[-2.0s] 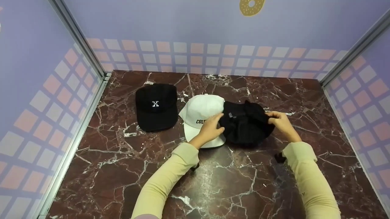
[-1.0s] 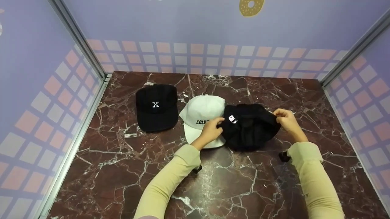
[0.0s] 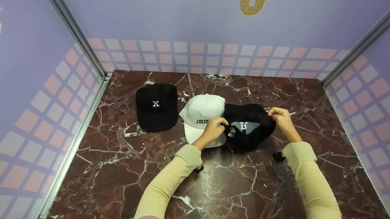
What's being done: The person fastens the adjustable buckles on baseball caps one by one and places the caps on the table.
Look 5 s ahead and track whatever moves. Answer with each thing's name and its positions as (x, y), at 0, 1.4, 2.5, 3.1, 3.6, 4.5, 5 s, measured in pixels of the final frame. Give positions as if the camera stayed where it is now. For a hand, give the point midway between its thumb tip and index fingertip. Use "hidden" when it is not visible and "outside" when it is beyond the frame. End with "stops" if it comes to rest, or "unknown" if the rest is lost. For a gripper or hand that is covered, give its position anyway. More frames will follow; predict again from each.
black baseball cap with white R: (247, 127) (245, 129) (248, 137) (251, 139) (251, 140) (248, 143) (249, 143)
left hand: (223, 124) (222, 124) (218, 125) (230, 132) (233, 131) (232, 130) (229, 128)
right hand: (269, 116) (249, 142) (253, 143) (248, 136) (237, 142) (246, 147) (249, 144)

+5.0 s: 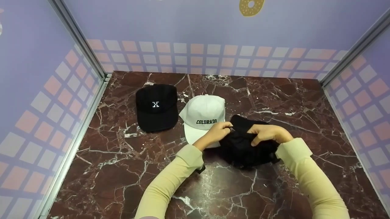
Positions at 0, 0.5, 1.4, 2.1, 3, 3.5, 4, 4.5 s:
right hand: (249, 144) (250, 130) (249, 112) (247, 111) (247, 111) (245, 114) (239, 124) (238, 127)

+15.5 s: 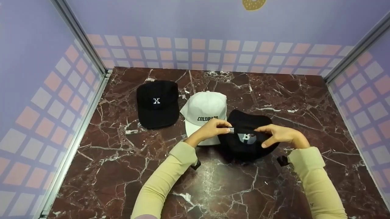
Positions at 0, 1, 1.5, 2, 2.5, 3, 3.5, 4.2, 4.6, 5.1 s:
black baseball cap with white R: (247, 137) (247, 136) (250, 139) (251, 137) (251, 134) (248, 125) (240, 128) (241, 141) (240, 145) (240, 146)
left hand: (228, 127) (217, 127) (220, 125) (221, 119) (221, 113) (218, 108) (210, 106) (215, 115) (216, 120) (215, 121)
right hand: (255, 136) (263, 140) (264, 132) (272, 124) (272, 115) (276, 103) (265, 113) (261, 117) (258, 119) (253, 113)

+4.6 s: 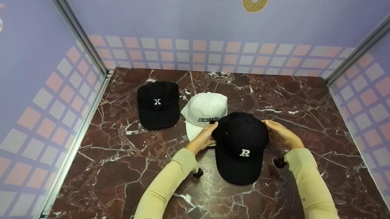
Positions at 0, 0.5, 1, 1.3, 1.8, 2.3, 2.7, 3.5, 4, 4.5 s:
black baseball cap with white R: (241, 147) (241, 147) (241, 147) (241, 147) (241, 148) (240, 149) (236, 151) (235, 154) (237, 156) (239, 156)
left hand: (216, 121) (216, 122) (212, 121) (212, 123) (211, 125) (211, 125) (209, 123) (210, 125) (217, 124) (220, 129)
right hand: (259, 120) (253, 114) (240, 113) (235, 114) (235, 114) (237, 114) (240, 124) (240, 130) stops

